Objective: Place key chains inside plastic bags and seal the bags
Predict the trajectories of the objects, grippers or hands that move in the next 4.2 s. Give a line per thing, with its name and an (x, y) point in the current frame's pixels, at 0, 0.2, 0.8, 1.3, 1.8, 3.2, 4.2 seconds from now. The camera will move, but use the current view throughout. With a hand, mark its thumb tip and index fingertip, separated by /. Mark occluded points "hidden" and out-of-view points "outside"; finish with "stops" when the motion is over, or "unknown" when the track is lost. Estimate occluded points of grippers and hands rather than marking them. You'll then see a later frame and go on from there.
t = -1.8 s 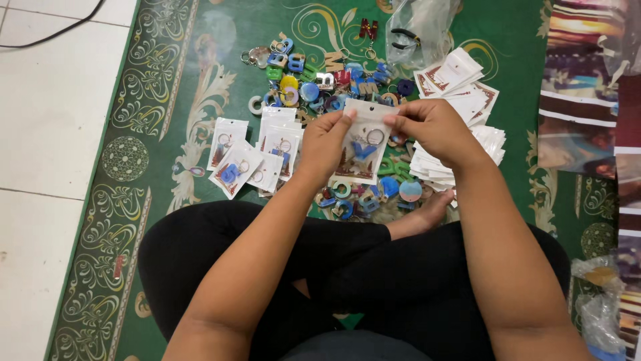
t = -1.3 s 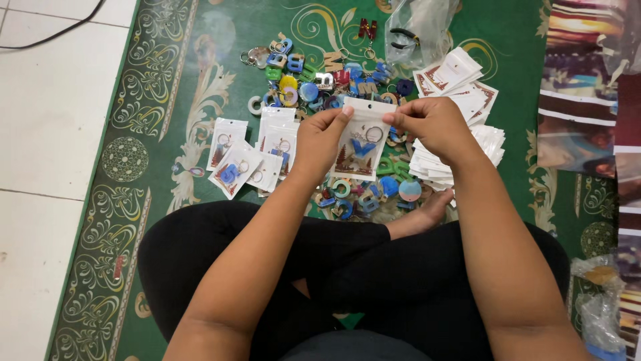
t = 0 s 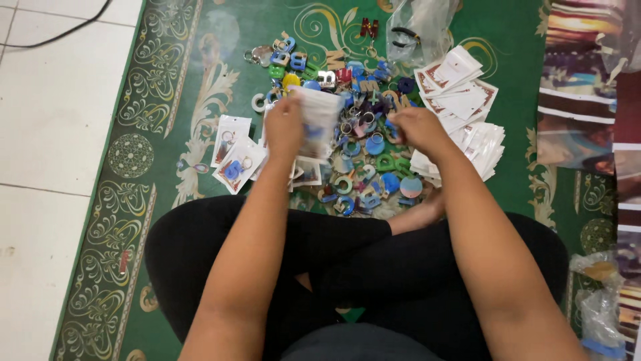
plastic bag with blue letter keychain: (314, 123) (276, 142) (275, 139) (251, 146) stops
left hand: (301, 101)/(309, 104) (257, 109)/(260, 117) (285, 109)/(266, 110) (291, 106)/(274, 108) (302, 110)/(286, 109) (346, 134)/(315, 104) (353, 137)/(348, 153)
right hand: (393, 119)/(387, 127) (424, 112)/(425, 121) (442, 100)/(442, 81) (421, 103)/(439, 91) (455, 96)/(455, 97) (387, 133)/(388, 121) (369, 137)/(368, 131)

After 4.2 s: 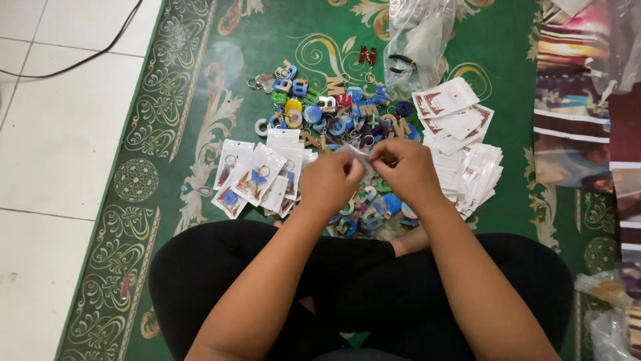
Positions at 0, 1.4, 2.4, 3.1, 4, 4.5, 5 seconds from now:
plastic bag with printed card: (356, 160) (363, 171) (353, 155) (335, 143) stops
left hand: (357, 162)/(352, 177) (367, 192)/(372, 144) (362, 178)/(356, 141) (351, 159)/(326, 121) stops
right hand: (373, 161)/(371, 155) (361, 177)/(362, 180) (377, 146)/(375, 142) (364, 195)/(371, 187) (360, 187)/(364, 181) (374, 188)/(375, 177) (369, 173)/(372, 178)

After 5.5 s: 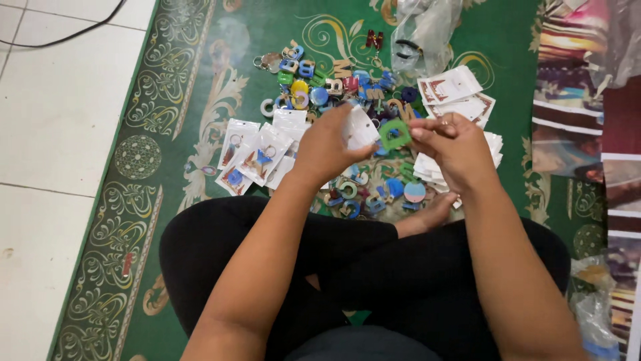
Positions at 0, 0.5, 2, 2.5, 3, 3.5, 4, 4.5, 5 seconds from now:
plastic bag with printed card: (359, 129) (377, 140) (373, 135) (360, 124) (366, 138) (374, 150) (373, 149) (373, 151) (384, 114)
green letter D keychain: (395, 134) (402, 124) (399, 132) (408, 117) (392, 134) (374, 155) (366, 152) (373, 134) (379, 115)
left hand: (374, 146)/(352, 108) (402, 159)/(392, 131) (396, 147)/(393, 127) (384, 136)/(356, 104) (381, 156)/(367, 114) (386, 172)/(382, 125) (380, 168)/(373, 122) (381, 164)/(375, 122) (346, 114)/(353, 110)
right hand: (414, 132)/(445, 136) (412, 120)/(448, 126) (403, 126)/(425, 121) (420, 109)/(417, 103) (405, 131)/(404, 119) (388, 150)/(387, 139) (382, 138)/(376, 140) (375, 152)/(369, 144) (421, 112)/(406, 103)

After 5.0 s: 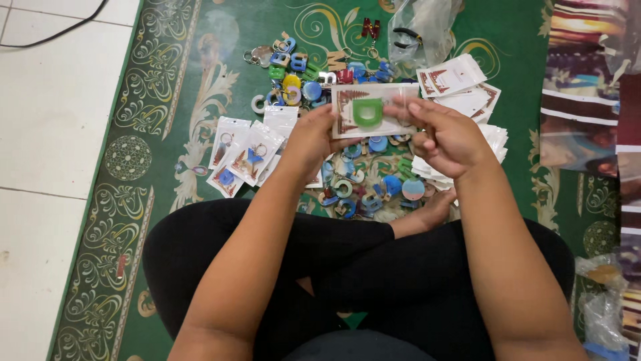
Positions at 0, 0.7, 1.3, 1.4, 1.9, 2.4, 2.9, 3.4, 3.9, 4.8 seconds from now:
plastic bag with printed card: (375, 110) (368, 113) (381, 112) (391, 123) (366, 156) (365, 147) (365, 146) (363, 145) (278, 138) (278, 156)
green letter D keychain: (368, 112) (358, 116) (372, 122) (382, 135) (366, 166) (365, 158) (365, 157) (364, 157) (277, 146) (277, 157)
left hand: (333, 111)/(343, 106) (351, 121)/(352, 116) (365, 127)/(366, 119) (376, 144)/(374, 137) (371, 128)/(368, 127) (358, 115)/(360, 116) (353, 114)/(358, 117) (347, 114)/(354, 118) (269, 112)/(266, 117) (348, 132)/(335, 143)
right hand: (414, 108)/(397, 98) (413, 118)/(395, 106) (406, 103)/(407, 101) (404, 103)/(405, 101) (373, 133)/(380, 134) (387, 122)/(391, 127) (388, 121)/(392, 124) (386, 117)/(387, 122) (417, 107)/(411, 119) (475, 109)/(475, 101)

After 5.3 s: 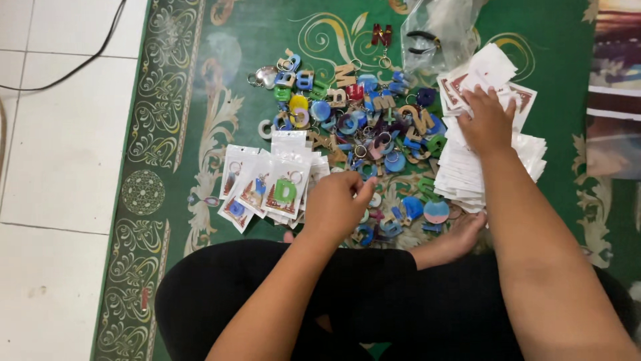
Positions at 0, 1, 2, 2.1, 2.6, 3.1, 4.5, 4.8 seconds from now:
plastic bag with printed card: hidden (413, 124) (392, 169) (392, 168) (369, 172) (371, 182) (383, 180) (363, 160)
left hand: (373, 183)/(360, 202) (381, 168)/(386, 164) (369, 181)/(361, 159) (362, 175)/(335, 143) (391, 184)/(381, 195) (375, 179)/(360, 205) (397, 206)/(389, 159) (381, 180)/(354, 135)
right hand: (466, 117)/(466, 93) (428, 141)/(430, 134) (438, 165)/(437, 154) (428, 166)/(427, 158) (389, 186)/(391, 178) (379, 188)/(392, 189) (389, 191)/(390, 177) (421, 131)/(417, 137)

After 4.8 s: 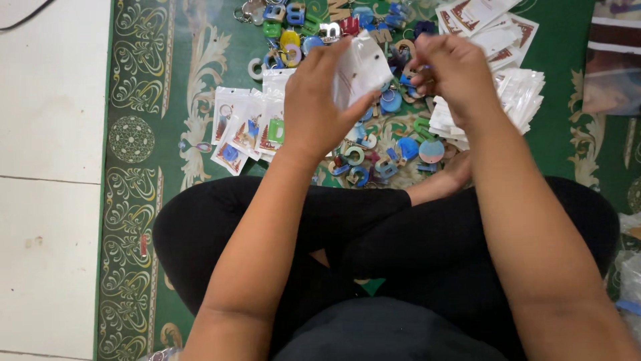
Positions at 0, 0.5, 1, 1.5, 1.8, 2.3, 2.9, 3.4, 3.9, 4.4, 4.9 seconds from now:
plastic bag with printed card: (360, 70) (360, 70) (361, 71) (360, 72) (362, 73) (355, 69) (362, 76) (381, 93) (378, 97) stops
blue resin letter keychain: hidden hidden hidden hidden hidden (364, 128) (431, 56) (428, 52) (422, 73) (403, 81) (376, 99)
left hand: (379, 92)/(350, 40) (375, 90)/(345, 39) (379, 95)/(347, 41) (374, 95)/(344, 42) (377, 97)/(346, 44) (371, 95)/(337, 43) (380, 100)/(347, 42) (400, 123)/(382, 65) (391, 127)/(375, 68) (380, 123)/(369, 69) (383, 125)/(374, 72)
right hand: (421, 37)/(416, 49) (363, 141)/(360, 127) (359, 138)/(368, 135) (365, 118)/(365, 119) (360, 125)/(370, 128) (360, 133)/(356, 134) (423, 72)/(429, 56) (446, 57)/(426, 40) (425, 48)/(410, 43) (412, 71)/(406, 67) (397, 95)/(397, 89)

